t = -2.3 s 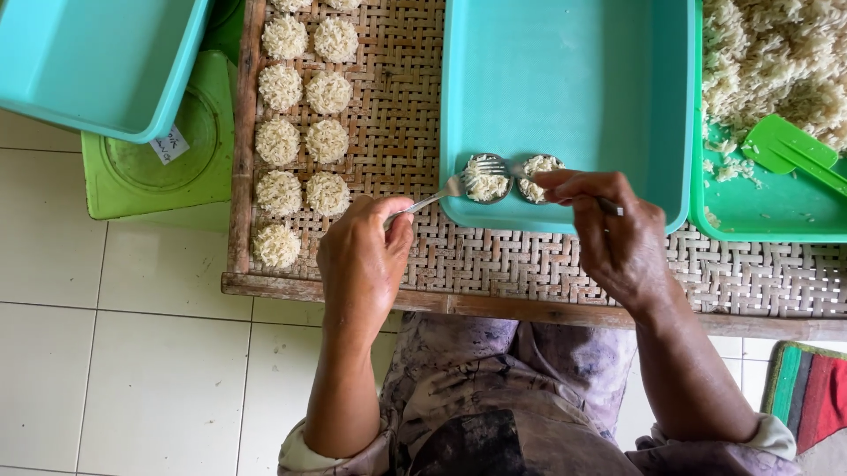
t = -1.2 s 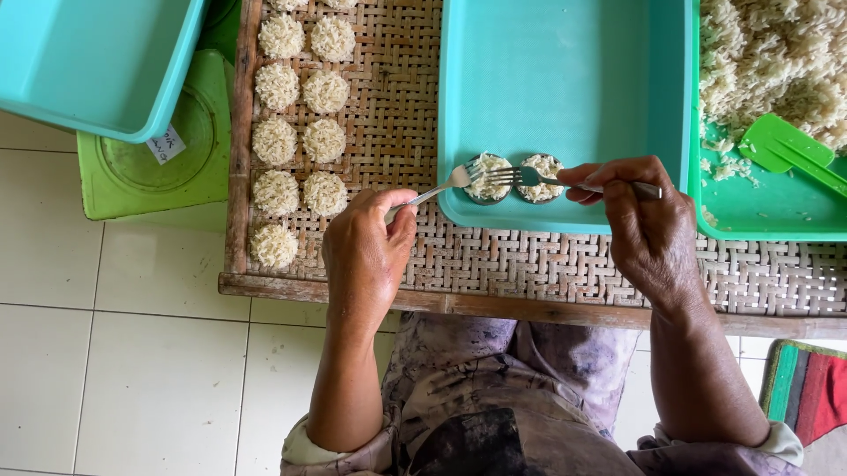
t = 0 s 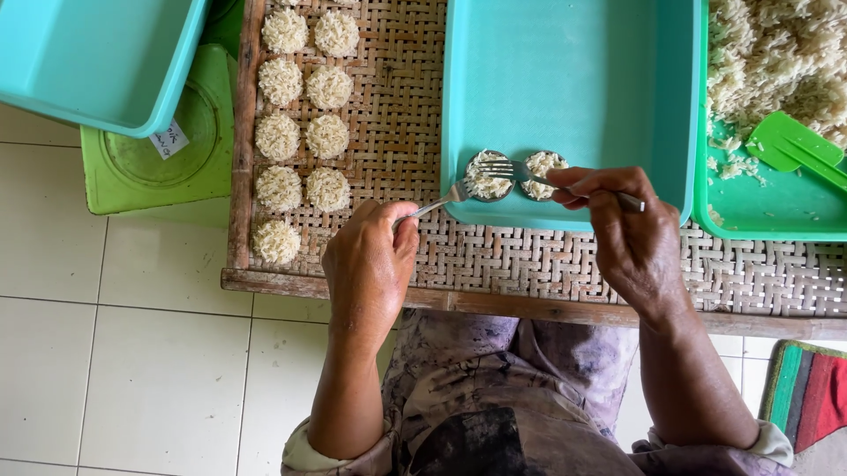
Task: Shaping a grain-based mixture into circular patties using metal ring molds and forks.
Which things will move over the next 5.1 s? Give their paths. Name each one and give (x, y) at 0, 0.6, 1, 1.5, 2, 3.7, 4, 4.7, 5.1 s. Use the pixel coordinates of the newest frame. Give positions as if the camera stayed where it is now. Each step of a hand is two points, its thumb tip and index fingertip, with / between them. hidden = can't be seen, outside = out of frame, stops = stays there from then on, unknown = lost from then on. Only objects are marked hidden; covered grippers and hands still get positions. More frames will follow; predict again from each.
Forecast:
metal fork: (426, 209) (424, 209) (444, 213) (448, 193) (428, 207) (601, 201) (600, 172) (594, 176) (583, 180)
metal fork: (557, 185) (563, 190) (552, 201) (553, 185) (556, 203) (565, 207) (554, 200) (545, 200) (538, 203)
green plastic scoop: (803, 155) (803, 155) (803, 155) (803, 155) (803, 155) (803, 155) (803, 155) outside outside
left hand: (409, 222)/(409, 209) (404, 221)/(407, 209) (421, 223)/(425, 211) (426, 206)/(431, 193) (409, 226)/(409, 212) (560, 214)/(566, 206) (559, 192)/(569, 191) (558, 194)/(561, 181) (548, 199)/(553, 187)
right hand: (595, 185)/(574, 191) (606, 188)/(583, 192) (584, 205)/(568, 209) (582, 189)/(563, 194) (585, 214)/(577, 211) (607, 273)/(587, 261) (820, 191)/(829, 159) outside outside

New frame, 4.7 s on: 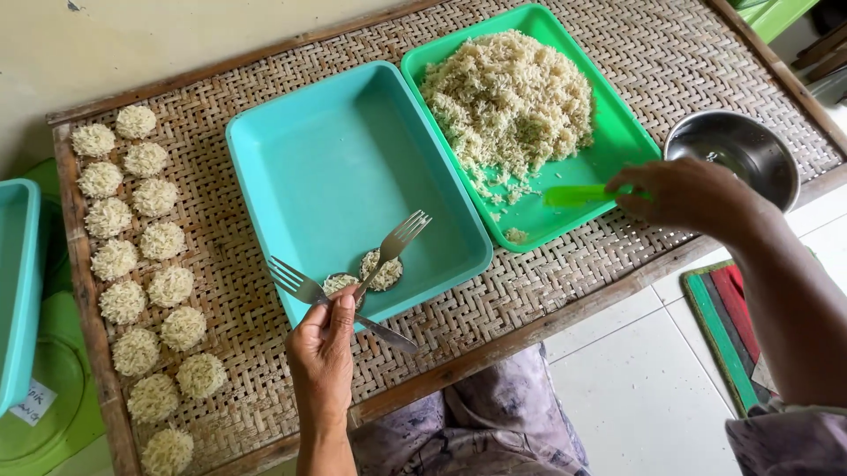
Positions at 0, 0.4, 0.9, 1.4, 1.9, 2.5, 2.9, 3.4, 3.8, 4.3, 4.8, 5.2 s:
metal fork: (372, 275) (369, 281) (350, 289) (324, 294) (322, 303) (326, 307) (310, 314) (250, 351) (263, 359) (270, 354) (297, 326) (298, 328)
metal fork: (347, 311) (346, 315) (326, 323) (306, 330) (303, 339) (306, 342) (290, 349) (227, 398) (244, 400) (254, 396) (268, 366) (268, 368)
green plastic scoop: (602, 194) (573, 181) (548, 171) (543, 166) (551, 171) (518, 184) (515, 173) (386, 266) (344, 285) (375, 275) (572, 211) (516, 177)
left hand: (349, 302)/(356, 290) (348, 309)/(354, 296) (328, 316)/(338, 304) (306, 322)/(314, 309) (303, 331)/(311, 318) (307, 333)/(316, 323) (288, 340)/(301, 329) (226, 386)/(243, 377) (239, 388)/(257, 387) (256, 380)/(259, 376) (273, 357)/(282, 349) (275, 358)/(283, 353)
right hand: (630, 191)/(613, 182) (587, 192)/(577, 181) (557, 185)/(552, 165) (560, 193)/(555, 168) (565, 192)/(559, 162) (527, 200)/(517, 172) (534, 193)/(522, 163) (417, 276)/(394, 244) (385, 280)/(346, 273) (406, 275)/(384, 256) (598, 223)/(598, 208) (526, 189)/(521, 173)

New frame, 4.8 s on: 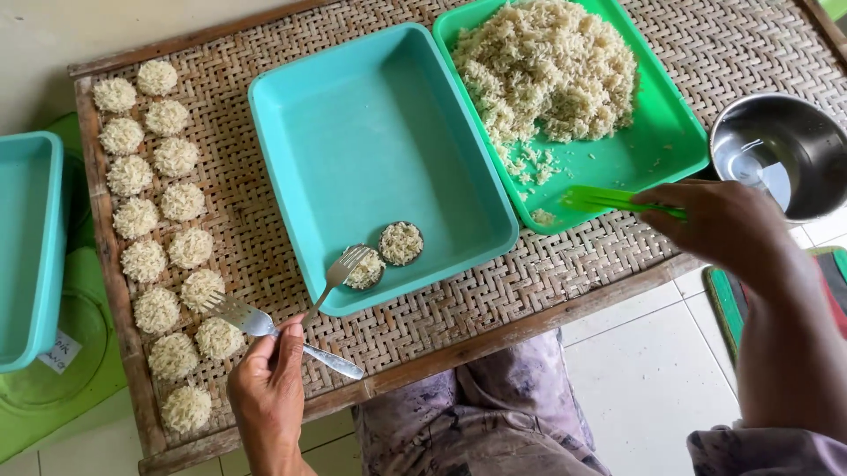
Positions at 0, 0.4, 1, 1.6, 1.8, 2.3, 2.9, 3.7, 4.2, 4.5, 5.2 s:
metal fork: (319, 301) (320, 303) (321, 308) (315, 307) (307, 307) (308, 306) (320, 310) (326, 303) (337, 292) (311, 310) (329, 301)
metal fork: (288, 340) (289, 342) (292, 341) (285, 341) (283, 342) (285, 336) (298, 332) (304, 326) (321, 325) (419, 241) (425, 243)
green plastic scoop: (619, 201) (561, 158) (554, 154) (562, 148) (552, 168) (420, 239) (416, 241) (541, 178) stops
left hand: (294, 331)/(303, 323) (296, 332)/(304, 327) (299, 332)/(307, 328) (293, 334)/(301, 329) (288, 328)/(297, 323) (290, 324)/(300, 321) (306, 324)/(313, 328) (309, 317)/(315, 314) (317, 321)/(323, 315) (303, 333)/(301, 321) (321, 325)/(311, 311)
right hand: (647, 217)/(649, 199) (570, 173)/(567, 155) (559, 174)/(558, 150) (569, 172)/(571, 145) (567, 200)/(575, 155) (463, 249)/(438, 229) (460, 251)/(433, 233) (475, 296)/(458, 281) (387, 330)/(375, 319) (490, 233)/(483, 232) (453, 238)/(456, 232)

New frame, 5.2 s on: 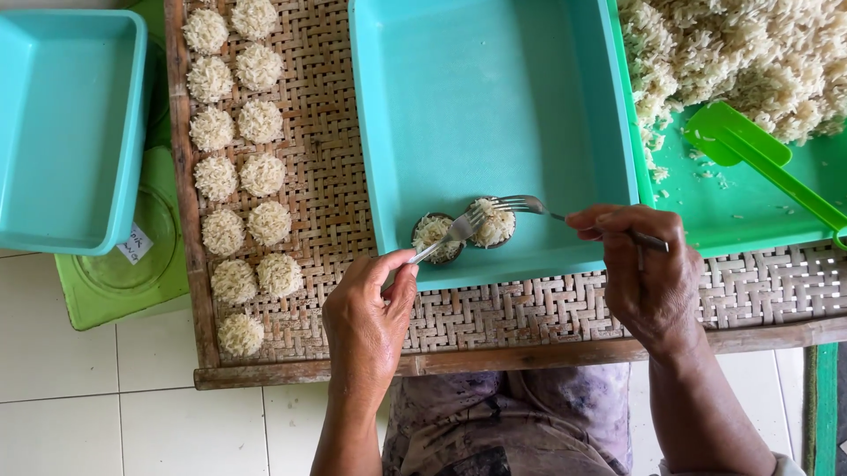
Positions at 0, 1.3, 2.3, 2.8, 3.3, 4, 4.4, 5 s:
metal fork: (429, 250) (429, 252) (440, 254) (440, 254) (442, 251) (437, 252) (407, 255) (419, 247)
metal fork: (569, 219) (558, 221) (563, 214) (583, 222) (582, 224) (571, 223) (552, 217) (538, 223)
left hand: (415, 274)/(408, 256) (414, 271)/(410, 254) (426, 269)/(422, 253) (422, 273)/(415, 254) (426, 267)/(421, 253) (423, 270)/(417, 254) (399, 269)/(392, 254) (401, 261)/(401, 250)
right hand: (609, 223)/(620, 220) (591, 221)/(599, 220) (595, 217)/(599, 209) (623, 220)/(629, 212) (618, 228)/(627, 226) (605, 231)/(614, 231) (585, 223)/(594, 222) (573, 225)/(570, 229)

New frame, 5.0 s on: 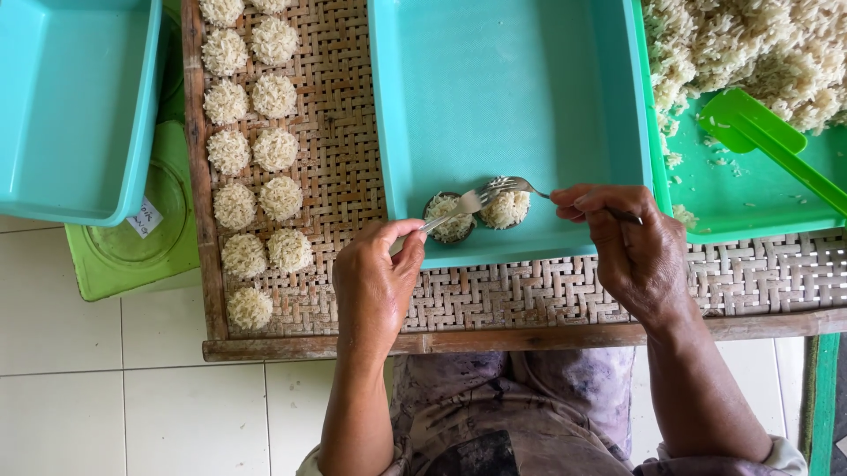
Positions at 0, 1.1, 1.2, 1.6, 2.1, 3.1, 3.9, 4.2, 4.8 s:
metal fork: (434, 223) (426, 234) (425, 233) (428, 231) (442, 241) (438, 240) (430, 248) (435, 253) (439, 244)
metal fork: (557, 200) (565, 200) (560, 191) (563, 195) (591, 199) (570, 222) (582, 234) (582, 217) (588, 205)
left hand: (416, 237)/(416, 225) (413, 249)/(406, 237) (413, 250)/(408, 238) (417, 246)/(412, 235) (426, 259)/(420, 243) (424, 256)/(418, 245) (414, 265)/(409, 255) (420, 269)/(414, 256) (422, 260)/(418, 250)
right hand: (593, 202)/(589, 206) (595, 210)/(600, 206) (590, 201)/(596, 199) (592, 208)/(597, 206) (629, 207)/(637, 200) (612, 234)/(619, 229) (615, 246)/(617, 240) (616, 225)/(622, 223) (622, 202)/(629, 198)

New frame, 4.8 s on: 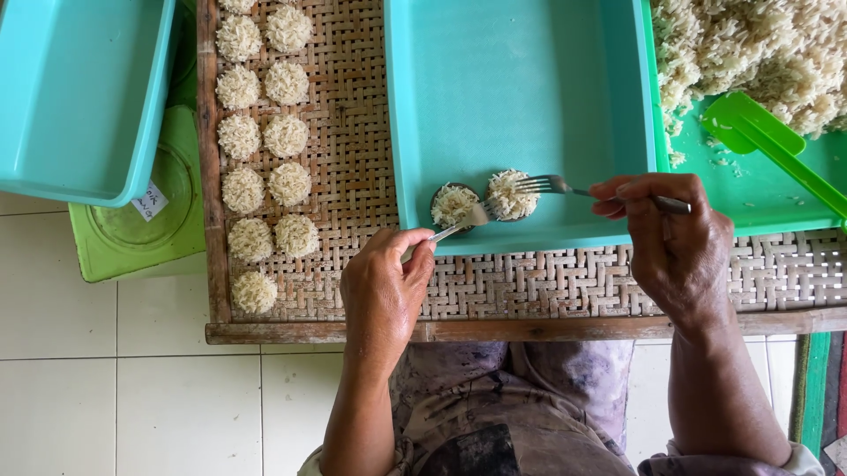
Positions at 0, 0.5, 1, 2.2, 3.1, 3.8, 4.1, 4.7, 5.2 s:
metal fork: (446, 233) (448, 233) (459, 229) (449, 228) (448, 228) (438, 219) (423, 226) (428, 220) (431, 215)
metal fork: (596, 194) (580, 213) (591, 205) (593, 204) (605, 199) (590, 206) (572, 209) (537, 176) (546, 165)
left hand: (430, 248)/(425, 238) (434, 250)/(429, 238) (442, 243)/(438, 233) (434, 242)/(428, 229) (435, 243)/(429, 231) (423, 236)/(418, 222) (410, 240)/(406, 230) (417, 235)/(413, 225) (417, 227)/(415, 223)
right hand: (629, 192)/(637, 188) (611, 218)/(615, 211) (618, 206)/(623, 200) (626, 215)/(633, 211) (642, 203)/(651, 204) (620, 214)/(629, 211) (604, 216)/(610, 214) (564, 170)/(563, 167) (571, 158)/(569, 153)

